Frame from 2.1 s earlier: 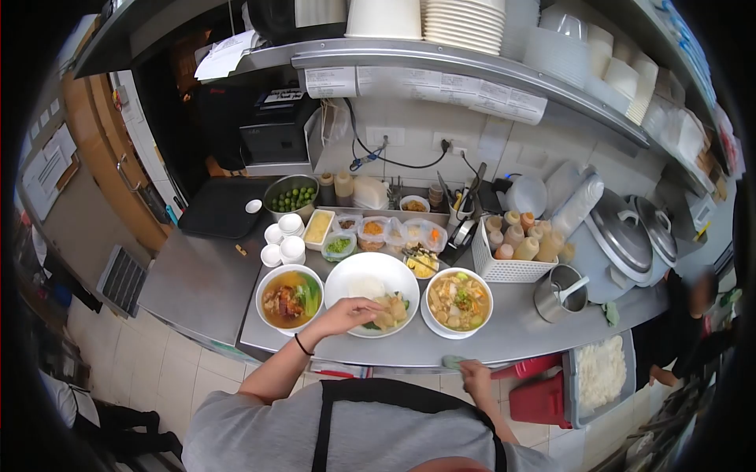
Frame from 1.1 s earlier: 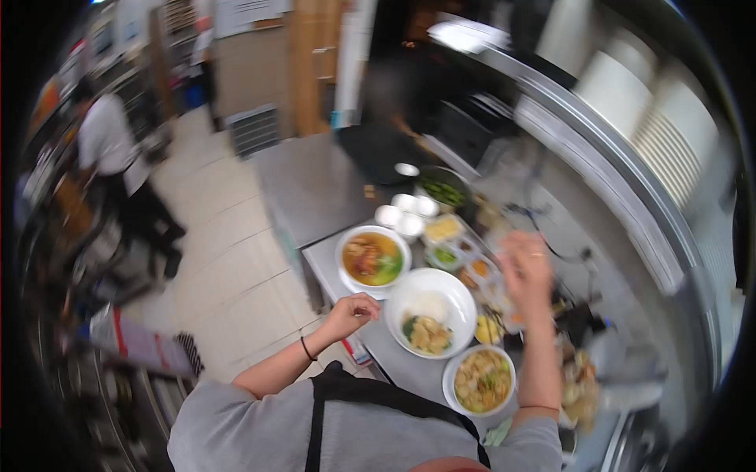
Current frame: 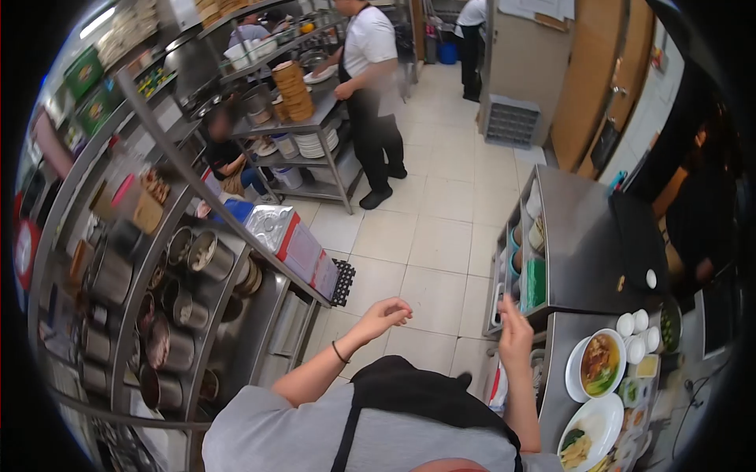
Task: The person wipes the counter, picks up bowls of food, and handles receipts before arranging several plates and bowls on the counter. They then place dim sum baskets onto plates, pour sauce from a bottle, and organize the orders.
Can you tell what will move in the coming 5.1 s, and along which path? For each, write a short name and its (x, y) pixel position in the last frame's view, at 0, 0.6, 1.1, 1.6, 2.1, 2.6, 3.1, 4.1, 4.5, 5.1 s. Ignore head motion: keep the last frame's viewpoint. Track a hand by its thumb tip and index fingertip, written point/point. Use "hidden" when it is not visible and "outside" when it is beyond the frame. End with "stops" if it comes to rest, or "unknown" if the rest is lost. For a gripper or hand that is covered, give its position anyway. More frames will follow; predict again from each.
left hand: (407, 309)/(410, 310) (441, 256)/(439, 257) (472, 220)/(469, 210) (456, 257)/(458, 244) (397, 239)/(425, 253) (388, 327)/(386, 339) (376, 325)/(371, 324) (370, 323)/(368, 324) (391, 316)/(387, 318) (377, 316)/(372, 316)
right hand: (508, 311)/(508, 294) (491, 225)/(490, 216) (473, 215)/(469, 209) (429, 225)/(408, 228) (416, 283)/(417, 258) (545, 297)/(565, 279) (549, 297)/(567, 279) (547, 298)/(571, 281) stops

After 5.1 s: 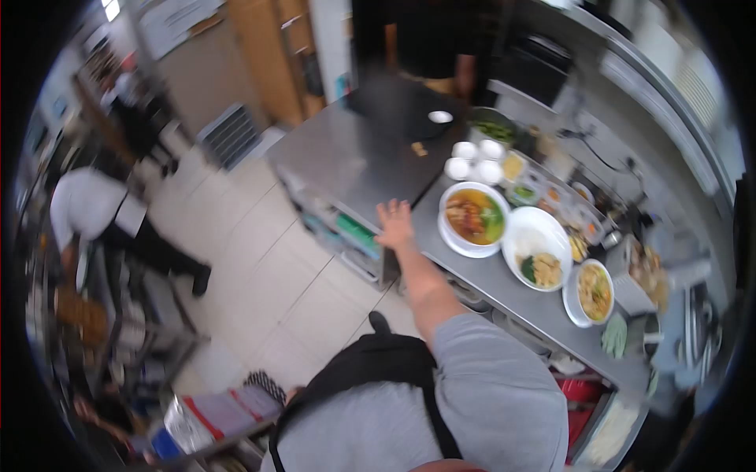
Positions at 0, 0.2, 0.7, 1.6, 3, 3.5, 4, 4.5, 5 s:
left hand: (310, 387)/(308, 390) (298, 390)/(299, 391) (266, 368)/(268, 366) (203, 339)/(206, 342) (112, 145)/(111, 144) (101, 155)/(98, 159) (101, 166)/(99, 169) (101, 175)/(101, 180) (103, 179)/(103, 183)
right hand: (378, 235)/(382, 202) (373, 234)/(376, 204) (350, 191)/(362, 189) (211, 220)/(214, 217) (207, 155)/(210, 153) (154, 167)/(155, 168) (119, 204)/(118, 207) (116, 234)/(116, 237) (120, 240)/(121, 241)

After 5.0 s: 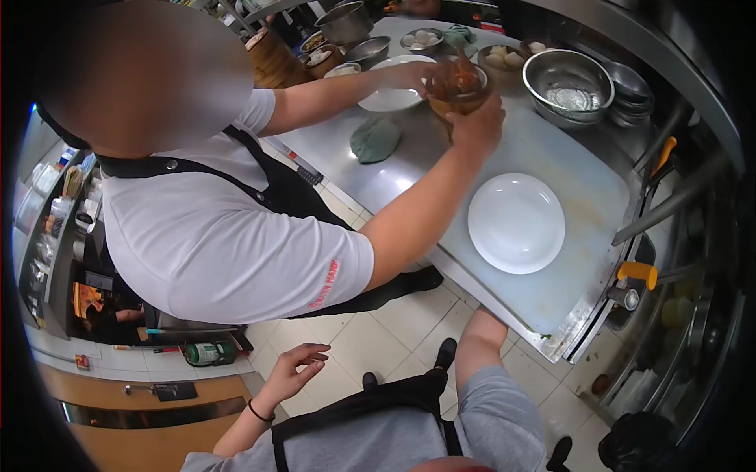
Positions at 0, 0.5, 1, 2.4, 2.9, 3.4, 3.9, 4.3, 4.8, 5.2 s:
round white plate: hidden hidden hidden (189, 283) (166, 260) (146, 230) (131, 213) (142, 217) stops
round white plate: hidden hidden hidden (188, 281) (168, 251) (178, 182) (175, 158) (158, 164) (151, 175) (145, 183)
left hand: (322, 362)/(327, 348) (312, 354)/(317, 342) (309, 354)/(315, 343) (175, 289)/(184, 285) (155, 266)/(162, 262) (140, 236)/(142, 236) (131, 217)/(129, 214) (143, 216)/(141, 211) (147, 214)/(142, 216) (147, 215)/(142, 217)
right hand: (504, 273)/(510, 273) (506, 274)/(511, 276) (512, 279)/(515, 280) (192, 271)/(195, 265) (169, 236)/(170, 231) (177, 176)/(181, 173) (174, 154)/(177, 151) (158, 159)/(160, 157) (152, 170)/(153, 169) (145, 178)/(145, 178)

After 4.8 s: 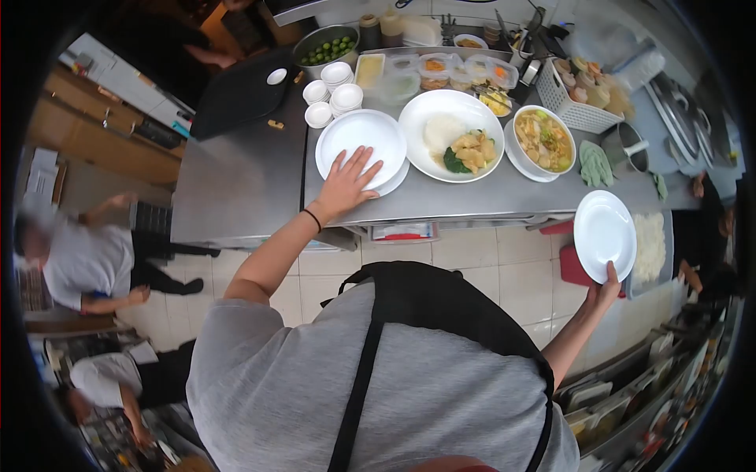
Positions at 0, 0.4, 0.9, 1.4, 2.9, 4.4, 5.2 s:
round white plate: (605, 236) (612, 180) (601, 124) (580, 122) (545, 138) stops
left hand: (376, 192)/(381, 160) (378, 185)/(381, 157) (388, 175)/(389, 146) (533, 88)/(536, 96) (525, 121)/(512, 114) (291, 227)/(284, 219) (243, 226)/(235, 224)
right hand: (611, 259)/(615, 254) (624, 199)/(628, 192) (620, 140)/(622, 136) (600, 134)/(596, 125) (572, 131)/(569, 129) (469, 80)/(471, 65) (385, 69)/(384, 57)

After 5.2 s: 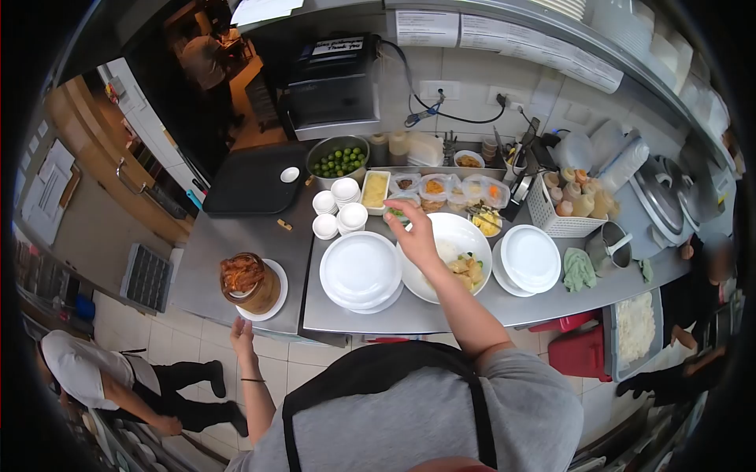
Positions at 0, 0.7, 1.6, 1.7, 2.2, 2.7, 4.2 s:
bamboo steamer of chicken feet: (243, 277) (243, 277) (243, 277) (243, 277) (241, 275) (219, 248) (247, 274)
left hand: (248, 319)/(239, 314) (255, 317)/(246, 312) (247, 311)/(217, 293) (246, 308)/(217, 288) (241, 299)/(220, 277) (215, 282)/(189, 257) (220, 285)/(223, 287)
right hand: (389, 214)/(389, 201) (396, 226)/(396, 216) (257, 228)/(263, 230) (244, 233)/(255, 235) (228, 240)/(238, 253) (201, 213)/(211, 227) (252, 253)/(252, 256)

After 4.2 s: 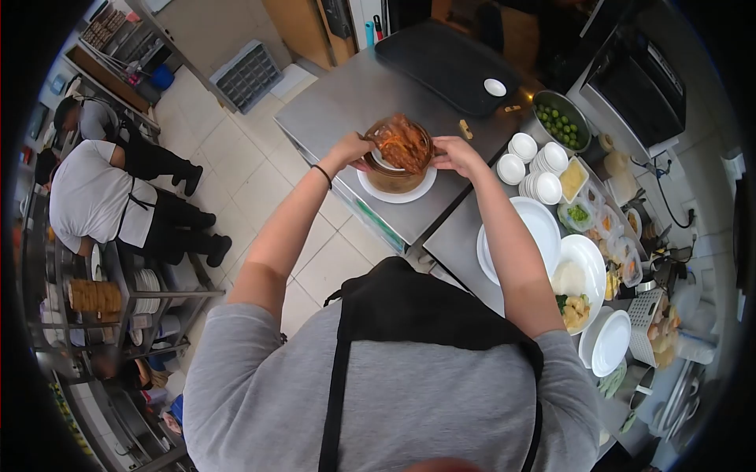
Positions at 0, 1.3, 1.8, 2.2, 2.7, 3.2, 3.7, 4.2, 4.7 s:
bamboo steamer of chicken feet: (398, 147) (362, 120) (396, 162) (397, 164) (395, 165) (401, 165) (415, 167) (423, 150) (455, 140)
bamboo steamer of white dumplings: (396, 178) (405, 157) (477, 130) (437, 106) (354, 115) stops
small white underplate: (397, 175) (397, 175) (397, 175) (397, 175) (398, 169) (402, 174) (417, 177) (425, 159) (457, 152)
left hand: (373, 143)/(371, 147) (334, 114)/(333, 119) (373, 147)/(371, 149) (360, 160)/(357, 160) (366, 167)/(362, 168) (377, 172)/(373, 172) (390, 184)/(388, 182) (396, 157)/(393, 157) (431, 147)/(431, 145)
right hand: (434, 139)/(428, 139) (431, 155)/(433, 152) (501, 133)/(503, 133) (457, 102)/(458, 109) (373, 100)/(377, 100) (435, 163)/(438, 158) (491, 340)/(494, 346) (568, 285)/(566, 280) (539, 377)/(540, 373)

